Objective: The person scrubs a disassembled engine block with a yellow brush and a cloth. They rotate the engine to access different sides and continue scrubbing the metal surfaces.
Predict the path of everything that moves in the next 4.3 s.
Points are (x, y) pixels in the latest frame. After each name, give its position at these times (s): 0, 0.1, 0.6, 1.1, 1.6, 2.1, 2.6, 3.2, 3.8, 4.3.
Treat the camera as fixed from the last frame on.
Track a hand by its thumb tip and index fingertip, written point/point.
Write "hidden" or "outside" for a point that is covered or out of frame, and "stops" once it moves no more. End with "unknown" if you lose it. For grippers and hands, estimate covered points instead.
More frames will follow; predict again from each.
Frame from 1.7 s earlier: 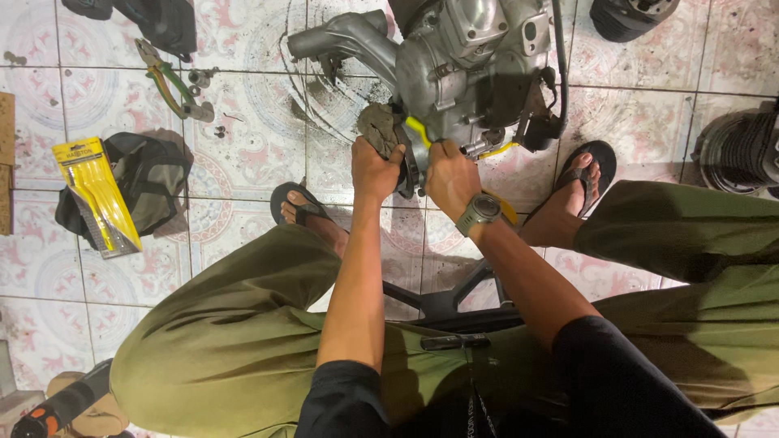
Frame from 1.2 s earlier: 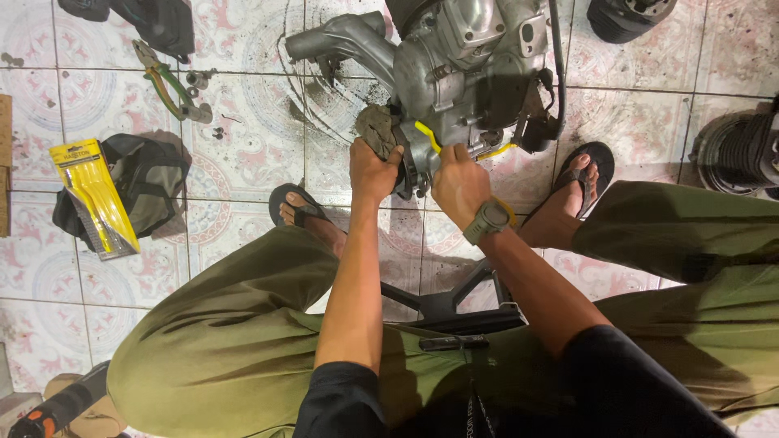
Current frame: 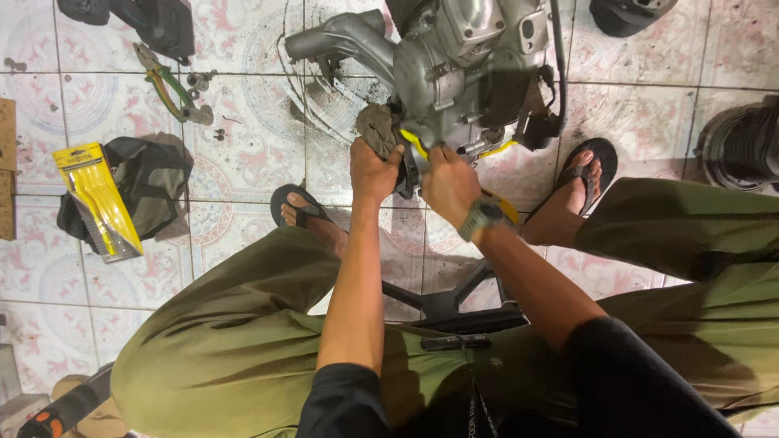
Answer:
yellow scrub brush: (419, 146) (430, 145) (419, 139) (432, 140) (418, 139) (431, 143) (419, 134) (418, 135) (433, 143) (433, 137)
right hand: (431, 175)/(433, 164) (439, 179)/(441, 169) (432, 166)/(431, 158) (442, 175)/(444, 158) (431, 167)/(430, 161) (444, 172)/(442, 164) (431, 159)/(429, 151) (432, 160)/(433, 156) (442, 173)/(444, 166) (445, 169)/(444, 157)

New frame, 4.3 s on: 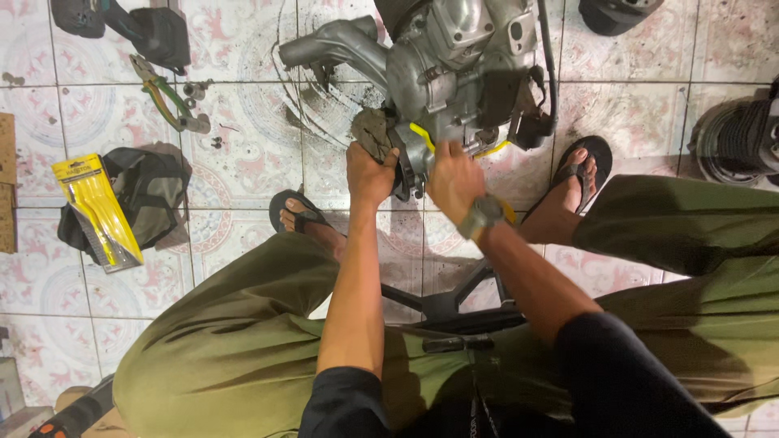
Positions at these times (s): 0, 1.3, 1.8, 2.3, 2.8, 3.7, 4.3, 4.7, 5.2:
yellow scrub brush: (427, 140) (474, 144) (473, 146) (471, 145) (475, 141) stops
dirty brown cloth: (371, 131) (382, 158) stops
left hand: (394, 151)/(368, 149) (440, 161)/(417, 131) (432, 165)/(415, 133) (443, 164)/(420, 133) (437, 162)/(427, 150) (433, 154)/(420, 143) (422, 142)/(419, 141) (435, 148)/(419, 137) (430, 141)/(417, 135)
right hand: (439, 171)/(438, 159) (490, 167)/(488, 161) (490, 170)/(487, 163) (488, 166)/(485, 161) (497, 163)/(486, 161) (497, 159)/(486, 158) stops

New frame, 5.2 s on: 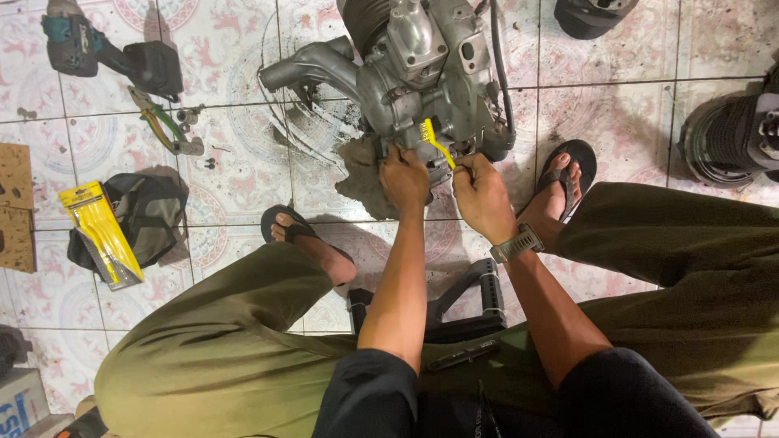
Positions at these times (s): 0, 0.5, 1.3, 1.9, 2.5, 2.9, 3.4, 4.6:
yellow scrub brush: (442, 150) (443, 148) (416, 154) (415, 140) (408, 140) (413, 141) (421, 138) (402, 147)
dirty brown cloth: (362, 172) (362, 171) (355, 158) stops
left hand: (405, 154)/(394, 148) (404, 146)/(406, 143) (360, 147)/(338, 145) stops
right hand: (462, 170)/(455, 166) (463, 169)/(456, 165) (438, 177)/(444, 171) (446, 140)/(446, 136) (423, 147)/(439, 143) (439, 140)/(447, 139) (441, 131)/(451, 143) (423, 160)/(424, 162)

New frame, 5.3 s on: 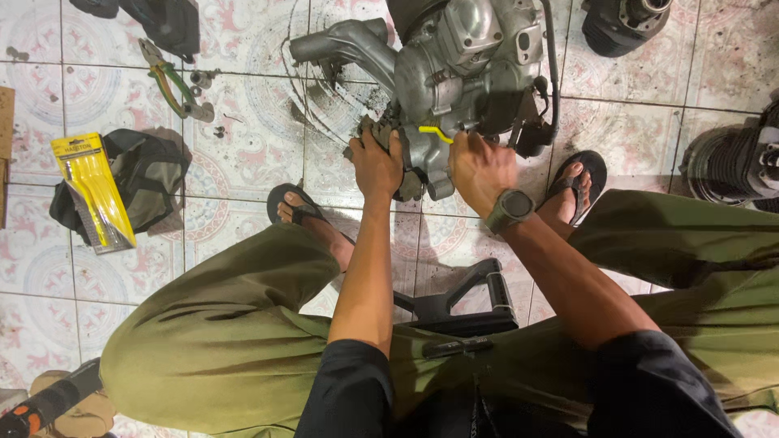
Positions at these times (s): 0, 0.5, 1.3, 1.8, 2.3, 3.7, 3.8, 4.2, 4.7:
yellow scrub brush: (439, 133) (450, 133) (436, 142) (435, 137) (454, 133) (507, 117) (512, 109) stops
dirty brown cloth: (385, 139) (384, 138) (387, 142) (386, 139) (387, 137) (390, 128) (401, 136) (457, 176) (453, 178)
left hand: (394, 133)/(368, 130) (392, 133)/(365, 131) (398, 143)/(375, 138) (397, 142)/(375, 136) (398, 140)/(375, 133) (419, 130)/(415, 141) (427, 150)/(422, 159) (457, 140)/(425, 126) (436, 141)/(426, 136)
right hand: (467, 152)/(470, 155) (466, 148)/(471, 150) (453, 158)/(454, 156) (450, 160)/(452, 153) (475, 160)/(477, 154) (525, 142)/(531, 140) (530, 136)/(533, 134) stops

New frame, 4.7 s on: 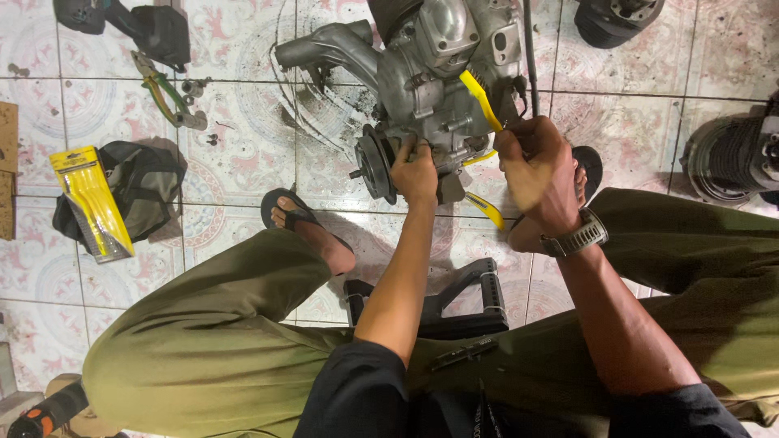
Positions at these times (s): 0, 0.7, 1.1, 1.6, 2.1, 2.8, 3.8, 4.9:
yellow scrub brush: (486, 106) (493, 106) (493, 104) (488, 106) (489, 109) (491, 109) (439, 146) (420, 139)
dirty brown cloth: (442, 178) (440, 170) (445, 174) (446, 177) (447, 178) (449, 177) (432, 170) (402, 160)
left hand: (422, 141)/(414, 136) (411, 134)/(409, 133) (414, 135)/(410, 133) (420, 140)/(413, 129) (418, 141)/(414, 134) (413, 142)/(407, 134) (409, 166)/(420, 174) (391, 164)/(382, 177)
right hand: (505, 136)/(504, 133) (514, 134)/(514, 129) (517, 134)/(516, 127) (509, 135)/(511, 128) (510, 138)/(510, 131) (513, 135)/(513, 128) (457, 170)/(465, 160) (443, 163)/(440, 161)

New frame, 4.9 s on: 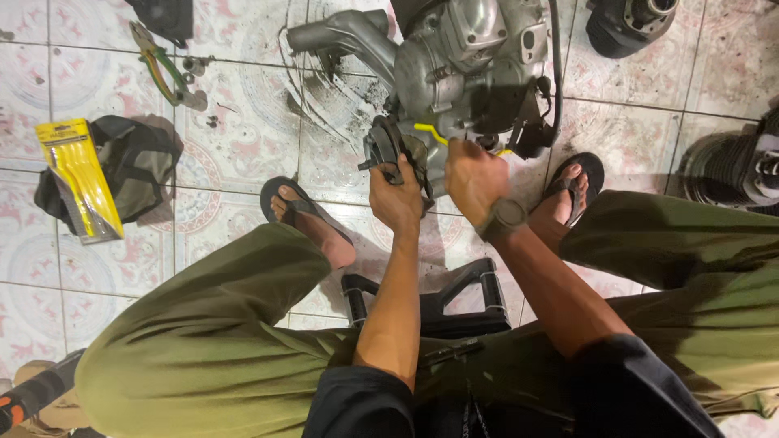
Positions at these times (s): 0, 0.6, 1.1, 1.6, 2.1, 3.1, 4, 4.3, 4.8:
yellow scrub brush: (435, 134) (469, 141) (473, 135) (448, 166) (445, 147) (453, 158) (415, 218) (424, 217) (462, 223)
dirty brown cloth: (414, 155) (435, 163) (395, 165) (303, 142) (288, 60) hidden (324, 102) (322, 104) (337, 98)
left hand: (402, 157)/(391, 171) (432, 153)/(429, 149) (340, 157)/(364, 163) (196, 116)/(243, 124) (324, 26)/(274, 1) (193, 143)/(181, 131) (329, 95)/(299, 81) (326, 100)/(295, 80) (343, 81)/(305, 64)
right hand: (456, 160)/(454, 158) (487, 157)/(488, 149) (487, 157)/(490, 152) (469, 177)/(471, 177) (469, 161)/(472, 160) (472, 175)/(476, 161) (427, 232)/(423, 233) (437, 235)/(431, 234) (481, 231)/(477, 218)

